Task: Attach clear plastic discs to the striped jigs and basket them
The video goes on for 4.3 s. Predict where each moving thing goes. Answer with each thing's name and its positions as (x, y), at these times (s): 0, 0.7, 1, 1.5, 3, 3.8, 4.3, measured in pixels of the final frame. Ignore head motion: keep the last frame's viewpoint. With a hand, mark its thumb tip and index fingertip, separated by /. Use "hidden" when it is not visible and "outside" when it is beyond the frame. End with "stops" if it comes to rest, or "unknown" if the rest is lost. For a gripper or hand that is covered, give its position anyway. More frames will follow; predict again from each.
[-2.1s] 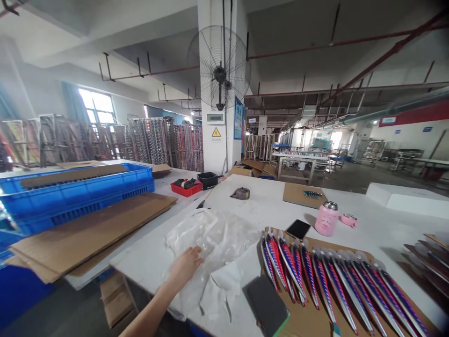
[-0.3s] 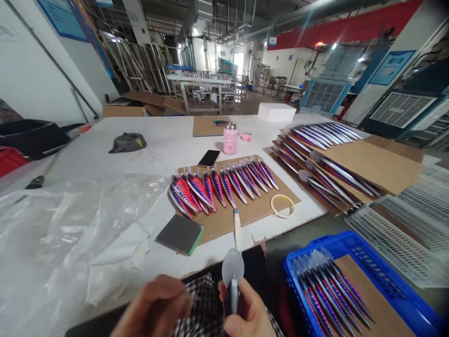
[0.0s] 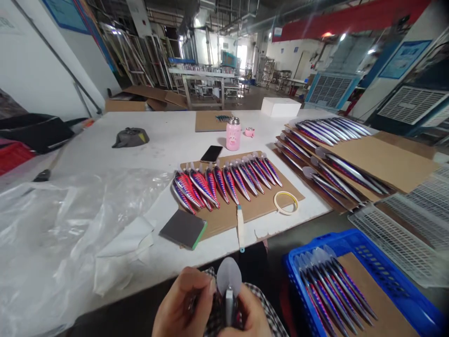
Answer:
right hand: outside/(217, 282) outside/(217, 275) (211, 336)/(215, 276) (220, 330)/(221, 273) outside/(216, 281) (220, 335)/(217, 282) outside/(216, 285)

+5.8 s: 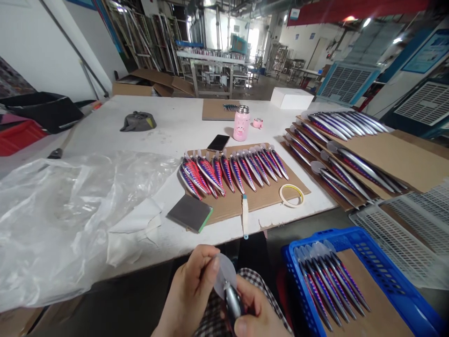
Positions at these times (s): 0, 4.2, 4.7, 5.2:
red and purple striped fishing lure with clear lip: (231, 298) hidden hidden (241, 284)
left hand: (217, 260)/(219, 259) (64, 226)/(61, 228) (160, 262)/(156, 275) (201, 263)/(209, 264)

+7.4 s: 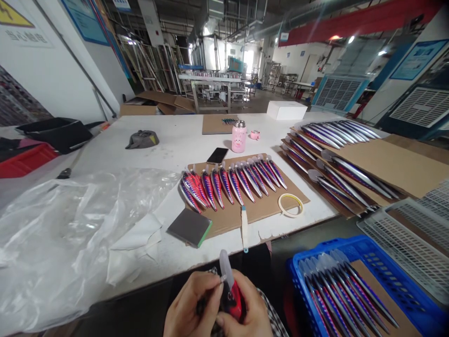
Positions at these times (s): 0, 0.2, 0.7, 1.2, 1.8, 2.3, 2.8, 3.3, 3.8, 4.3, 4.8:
red and purple striped fishing lure with clear lip: (232, 293) (233, 290) (231, 295) (228, 303) (228, 304) (230, 301) (230, 298) (231, 294) (230, 289) (230, 291) (232, 292)
left hand: (218, 287)/(218, 287) (217, 284)/(215, 281) (217, 289)/(214, 286) (214, 288)/(209, 289) (214, 296)/(213, 298) (216, 292)/(218, 289) (211, 286)/(218, 281) (215, 281)/(219, 281) (215, 293)/(221, 276) (216, 281)/(218, 280) (219, 277)/(220, 276)
right hand: (220, 318)/(222, 274) (221, 320)/(221, 273) (216, 325)/(219, 278) outside/(218, 283) outside/(220, 283) (217, 327)/(220, 280) (223, 318)/(221, 277) (228, 319)/(223, 274) (226, 314)/(223, 271) (229, 319)/(224, 273) (230, 318)/(227, 272)

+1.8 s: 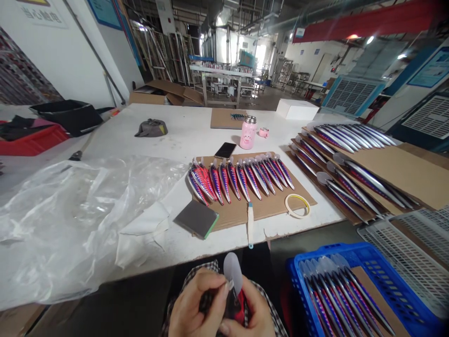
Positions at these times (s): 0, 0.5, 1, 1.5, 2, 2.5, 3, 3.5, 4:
red and purple striped fishing lure with clear lip: (235, 296) (236, 293) (236, 290) (236, 287) (235, 282) (235, 284) stops
left hand: (221, 287)/(221, 289) (223, 284)/(225, 281) (218, 277)/(225, 273) (221, 273)/(225, 274) (222, 284)/(228, 268) (223, 273)/(224, 272) (226, 270)/(226, 268) (226, 279)/(229, 273) (216, 273)/(222, 266)
right hand: (221, 333)/(226, 275) (221, 317)/(226, 273) (227, 309)/(227, 270) (232, 311)/(229, 267) (229, 306)/(228, 264) (232, 311)/(229, 266) (233, 310)/(231, 265) (228, 305)/(231, 267) (234, 320)/(224, 267)

